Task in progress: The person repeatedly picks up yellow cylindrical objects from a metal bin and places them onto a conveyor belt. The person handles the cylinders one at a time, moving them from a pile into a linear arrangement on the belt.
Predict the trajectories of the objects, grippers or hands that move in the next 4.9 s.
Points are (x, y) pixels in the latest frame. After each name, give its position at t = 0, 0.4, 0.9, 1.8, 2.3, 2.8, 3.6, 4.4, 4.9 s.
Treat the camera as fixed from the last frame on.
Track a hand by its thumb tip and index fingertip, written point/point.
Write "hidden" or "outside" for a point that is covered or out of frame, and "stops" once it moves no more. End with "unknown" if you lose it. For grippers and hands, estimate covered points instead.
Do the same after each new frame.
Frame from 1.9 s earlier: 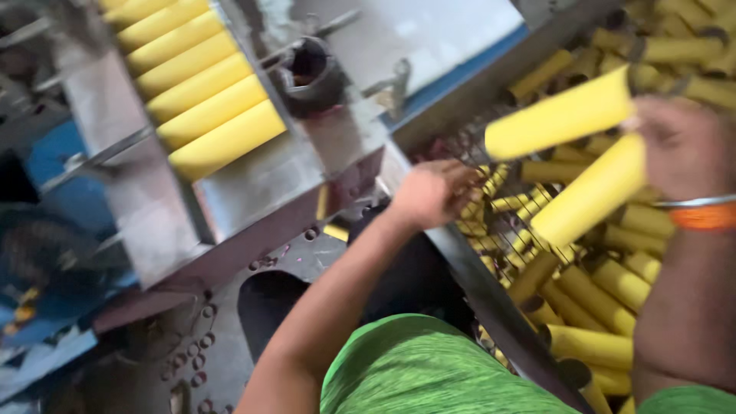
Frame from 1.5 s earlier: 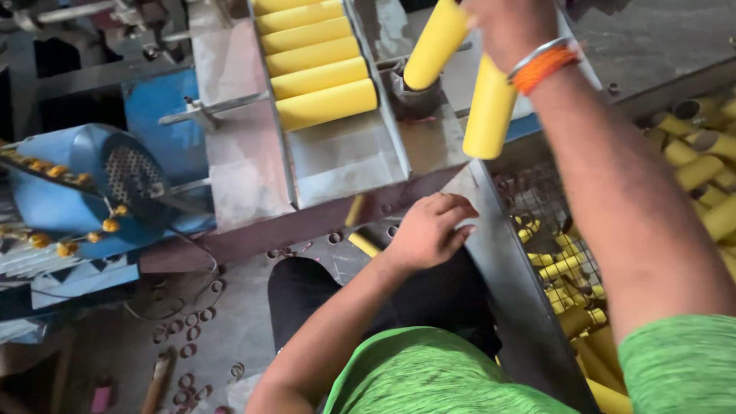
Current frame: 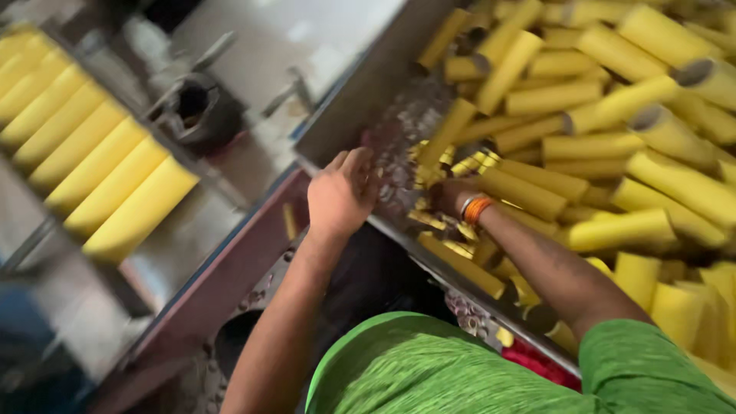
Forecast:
yellow cardboard tube: (446, 133) (446, 133) (447, 146) (205, 173) (147, 223) (104, 178) stops
yellow cardboard tube: hidden (494, 174) (475, 206) (220, 214) (170, 254) (147, 196) stops
yellow cardboard tube: hidden hidden hidden hidden hidden (491, 187) (464, 201) (165, 226) (129, 214)
yellow cardboard tube: hidden hidden hidden hidden hidden (497, 231) (467, 211) (183, 253) (152, 242)
left hand: (377, 172)/(369, 157) (420, 167)/(401, 163) (411, 162)/(395, 157) (287, 207)/(200, 139) (274, 214)/(216, 160) (428, 206)/(411, 179) (441, 200)/(427, 159) (229, 254)/(161, 197) (369, 218)/(351, 168)
right hand: (436, 199)/(434, 188) (491, 122)/(503, 91) (443, 179)/(428, 170) (256, 133)/(241, 113) (383, 141)/(383, 130) (520, 218)/(527, 196) (514, 196)/(503, 188) (219, 190)/(197, 186) (460, 241)/(446, 228)

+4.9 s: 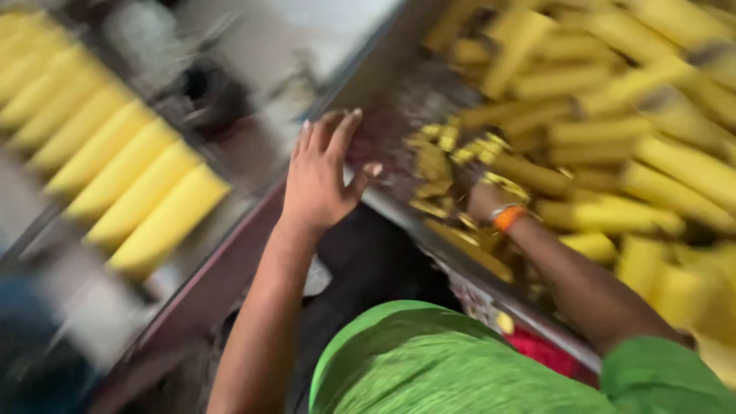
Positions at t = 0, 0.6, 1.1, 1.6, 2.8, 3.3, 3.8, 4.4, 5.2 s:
yellow cardboard tube: hidden (594, 135) (576, 137) (535, 114) (115, 199) stops
yellow cardboard tube: hidden (518, 171) (569, 172) (557, 156) (141, 222) stops
yellow cardboard tube: hidden hidden hidden hidden hidden (452, 159) (439, 124) (178, 241) (103, 224)
yellow cardboard tube: hidden hidden hidden hidden hidden (486, 165) (461, 165) (220, 259) (158, 81)
left hand: (371, 171)/(350, 117) (440, 182)/(428, 155) (438, 182)/(425, 158) (439, 179)/(413, 127) (330, 180)/(296, 131) (427, 180)/(406, 157) (423, 189)/(385, 118) (238, 244)/(182, 212) (241, 229)/(195, 220)
right hand: (462, 201)/(447, 189) (537, 176)/(556, 161) (612, 119)/(615, 94) (569, 91)/(571, 63) (418, 145)/(416, 135) (465, 188)/(454, 178) (477, 121)/(467, 112) (244, 191)/(219, 184) (151, 42)/(154, 33)

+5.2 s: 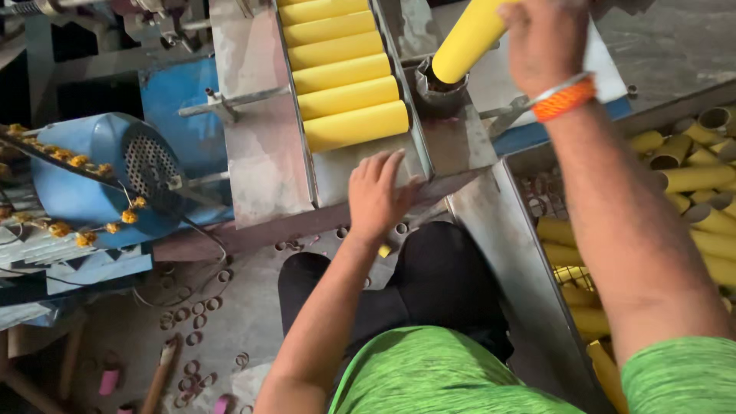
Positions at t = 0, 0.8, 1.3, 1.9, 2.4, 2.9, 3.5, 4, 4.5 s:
yellow cardboard tube: (471, 37) (457, 40) (353, 131) (301, 32) stops
yellow cardboard tube: hidden hidden hidden (555, 238) (568, 241) (618, 205) (330, 133) (315, 88) (315, 88)
yellow cardboard tube: hidden hidden hidden (539, 259) (561, 262) (614, 242) (343, 159) (307, 76) (307, 76)
left hand: (417, 178)/(401, 147) (385, 171)/(362, 148) (356, 133)/(358, 104) (558, 232)/(580, 195) (569, 234)/(559, 215) (589, 251)/(586, 195) (364, 192)/(366, 104) (477, 201)/(482, 146) (555, 259)/(550, 232)
right hand: (502, 10)/(509, 6) (501, 39)/(508, 31) (428, 120)/(430, 105) (570, 266)/(575, 265) (512, 237)/(520, 224) (677, 230)/(672, 212) (400, 136)/(386, 129) (592, 253)/(594, 247) (559, 284)/(555, 274)

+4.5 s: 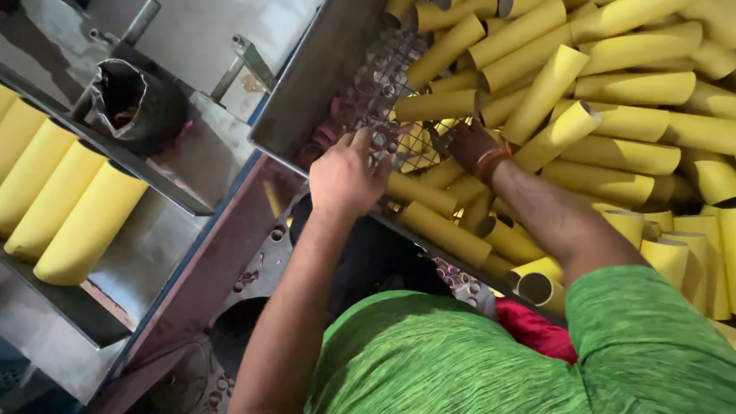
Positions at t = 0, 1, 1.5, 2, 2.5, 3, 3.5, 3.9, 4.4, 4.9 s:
yellow cardboard tube: (436, 106) (380, 115) (116, 203) (97, 242) (48, 212) stops
yellow cardboard tube: hidden (405, 149) (150, 221) (129, 261) (94, 230) stops
yellow cardboard tube: hidden hidden hidden hidden (377, 64) (383, 59) (309, 153) (112, 224) (110, 239) (77, 219)
yellow cardboard tube: hidden hidden hidden hidden hidden (451, 121) (421, 157) (238, 192) (193, 204) (160, 246)
left hand: (390, 161)/(368, 141) (366, 174)/(313, 109) (189, 230)/(58, 185) (184, 234)/(85, 197) (363, 137)/(346, 124) (373, 134)/(354, 126) (382, 189)/(313, 100) (193, 216)/(93, 172) (148, 235)/(89, 219) (190, 251)/(128, 233)
right hand: (455, 145)/(447, 139) (396, 95)/(391, 70) (115, 190)/(97, 167) (359, 97)/(361, 89) (413, 145)/(401, 121) (398, 109)/(392, 99) (439, 153)/(416, 110) (268, 187)/(192, 84) (191, 202)/(155, 163) (326, 141)/(317, 114)

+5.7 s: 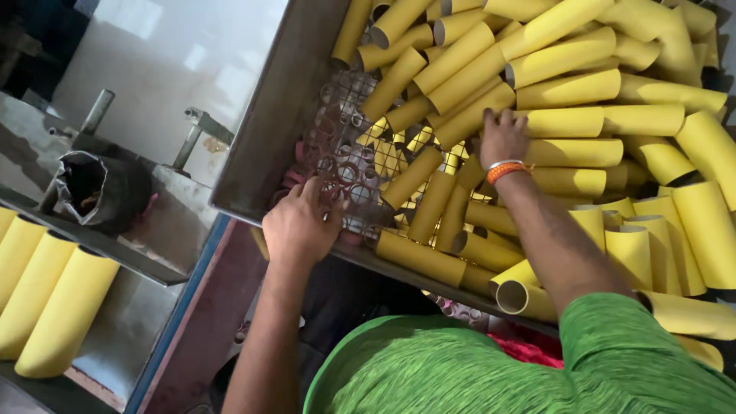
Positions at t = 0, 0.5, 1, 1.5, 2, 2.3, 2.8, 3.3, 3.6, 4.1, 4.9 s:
yellow cardboard tube: (558, 122) (520, 124) (179, 202) (52, 301) (85, 309) (27, 318) stops
yellow cardboard tube: (569, 153) (522, 149) (224, 237) (98, 320) (115, 326) (56, 337) stops
yellow cardboard tube: hidden hidden hidden hidden hidden (547, 160) (558, 161) (387, 167) (86, 291) (57, 367) outside
yellow cardboard tube: hidden hidden hidden hidden hidden (540, 189) (544, 189) (398, 206) (142, 330) (106, 380) (31, 376)
left hand: (340, 203)/(323, 180) (342, 201)/(327, 183) (273, 264)/(152, 218) (157, 311)/outside (152, 332)/(50, 315) (276, 249)/(224, 204) (349, 227)/(329, 191) (323, 233)/(290, 179) (230, 291)/(96, 266) (166, 331)/(97, 332) (262, 282)/(214, 249)
right hand: (486, 131)/(491, 110) (552, 116)/(570, 117) (229, 170)/(213, 135) (44, 265)/(31, 250) (155, 226)/(144, 211) (393, 190)/(383, 182) (583, 163)/(605, 158) (427, 148)/(428, 124) (210, 182)/(184, 144) (109, 287)/(81, 274) (365, 225)/(362, 209)

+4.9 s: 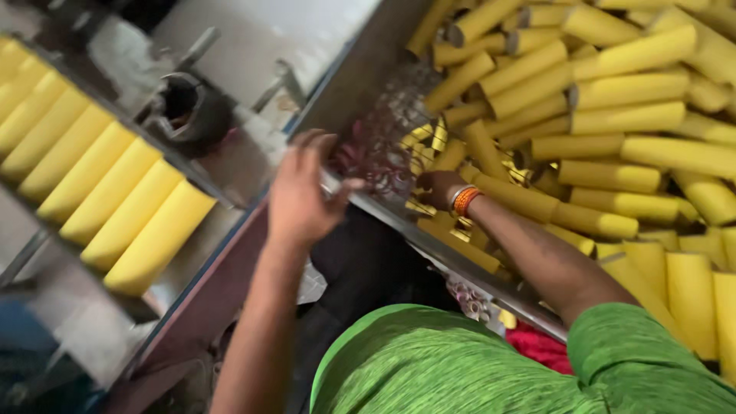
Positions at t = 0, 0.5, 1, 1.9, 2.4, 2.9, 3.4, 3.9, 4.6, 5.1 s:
yellow cardboard tube: hidden hidden hidden (448, 184) (354, 53) (163, 197) (105, 184) stops
yellow cardboard tube: hidden hidden hidden hidden (386, 106) (189, 215) (133, 206) stops
yellow cardboard tube: hidden hidden hidden hidden hidden hidden (452, 187) (451, 200) (443, 172) (162, 213)
yellow cardboard tube: hidden hidden hidden hidden hidden hidden (477, 191) (472, 214) (466, 190) (207, 240)
left hand: (353, 187)/(325, 140) (411, 164)/(392, 144) (406, 157)/(391, 147) (411, 161)/(398, 154) (388, 167)/(315, 100) (212, 233)/(136, 191) (344, 179)/(317, 122) (429, 174)/(411, 145) (417, 172)/(397, 128) (237, 196)/(168, 147)
right hand: (421, 191)/(420, 177) (470, 147)/(465, 139) (438, 162)/(444, 142) (418, 161)/(415, 140) (428, 24)/(435, 37) (181, 169)/(189, 151) (467, 135)/(474, 128) (457, 173)/(462, 156) (475, 150)/(467, 143) (253, 133)/(234, 124)

